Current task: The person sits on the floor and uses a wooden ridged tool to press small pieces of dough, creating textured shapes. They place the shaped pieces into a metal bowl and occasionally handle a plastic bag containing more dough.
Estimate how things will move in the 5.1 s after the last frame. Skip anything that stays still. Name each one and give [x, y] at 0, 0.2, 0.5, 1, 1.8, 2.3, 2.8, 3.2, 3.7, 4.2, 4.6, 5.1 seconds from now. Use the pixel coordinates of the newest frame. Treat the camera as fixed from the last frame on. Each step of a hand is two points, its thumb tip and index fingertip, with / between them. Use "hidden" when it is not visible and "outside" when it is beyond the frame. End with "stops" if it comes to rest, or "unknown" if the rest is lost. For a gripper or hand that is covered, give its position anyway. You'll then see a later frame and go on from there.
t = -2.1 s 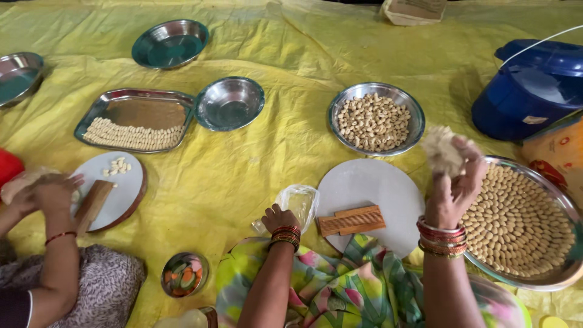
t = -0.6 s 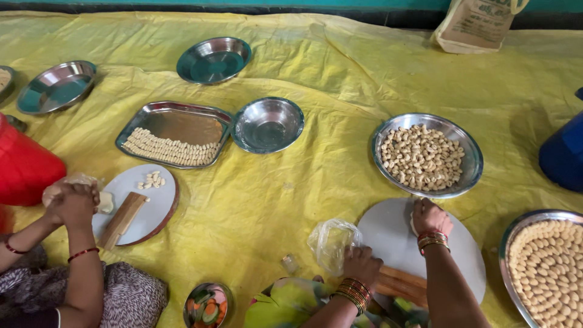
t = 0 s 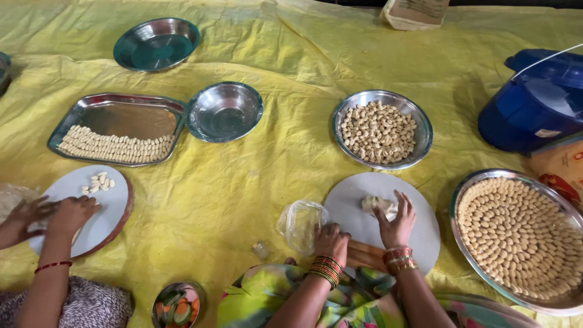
pale dough lump: [377, 206] [374, 204] [401, 203] [382, 209] [376, 202] [379, 210] [378, 218] [369, 188] [368, 203] [384, 207] stops
ridged wooden tool: [363, 255] [363, 255] [363, 255] [363, 255] [363, 255] [363, 255] [363, 255] [363, 255] [354, 241] [356, 245] [358, 243] [366, 251]
left hand: [344, 245]/[347, 237] [342, 244]/[345, 237] [339, 244]/[343, 238] [338, 246]/[341, 239] [343, 250]/[347, 239] [344, 248]/[348, 238] [343, 252]/[347, 239] [343, 243]/[346, 238] [336, 241]/[337, 235] [338, 234]/[340, 233] [347, 248]/[342, 218] [255, 325]/[144, 303]
right hand: [373, 211]/[391, 195] [369, 211]/[385, 194] [404, 213]/[401, 196] [381, 207]/[381, 195] [363, 204]/[375, 195] [371, 215]/[386, 200] [372, 232]/[381, 201] [357, 166]/[379, 145] [361, 208]/[368, 192] [366, 218]/[379, 192] [356, 219]/[367, 195] [366, 218]/[374, 195]

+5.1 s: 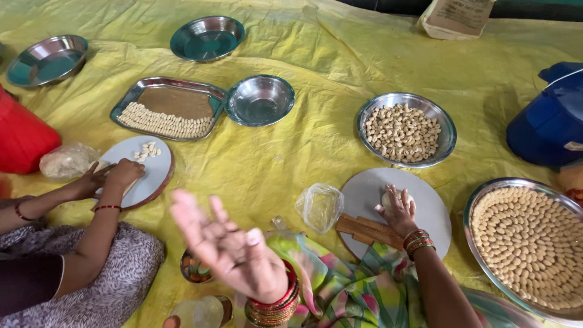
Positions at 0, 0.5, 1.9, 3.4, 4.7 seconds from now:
pale dough lump: [395, 200] [399, 204] [398, 199] [390, 180] [387, 194]
left hand: [263, 226]/[187, 201] [396, 284]/[391, 272] [223, 242]/[219, 236] [359, 231]/[361, 224] [360, 227]/[363, 222]
right hand: [375, 207]/[386, 188] [395, 220]/[400, 200] [383, 210]/[410, 187] [385, 160]/[400, 142] [393, 208]/[390, 186]

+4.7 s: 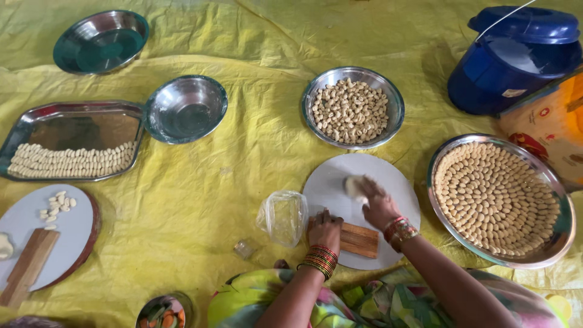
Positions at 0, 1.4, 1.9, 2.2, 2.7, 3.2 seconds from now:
pale dough lump: [356, 187] [391, 190] [372, 186] [368, 175] [369, 195] [369, 202]
right hand: [365, 200]/[357, 178] [378, 199]/[393, 178] [359, 185]/[368, 183] [361, 167]/[367, 171] [360, 202]/[371, 182] [361, 208]/[369, 193]

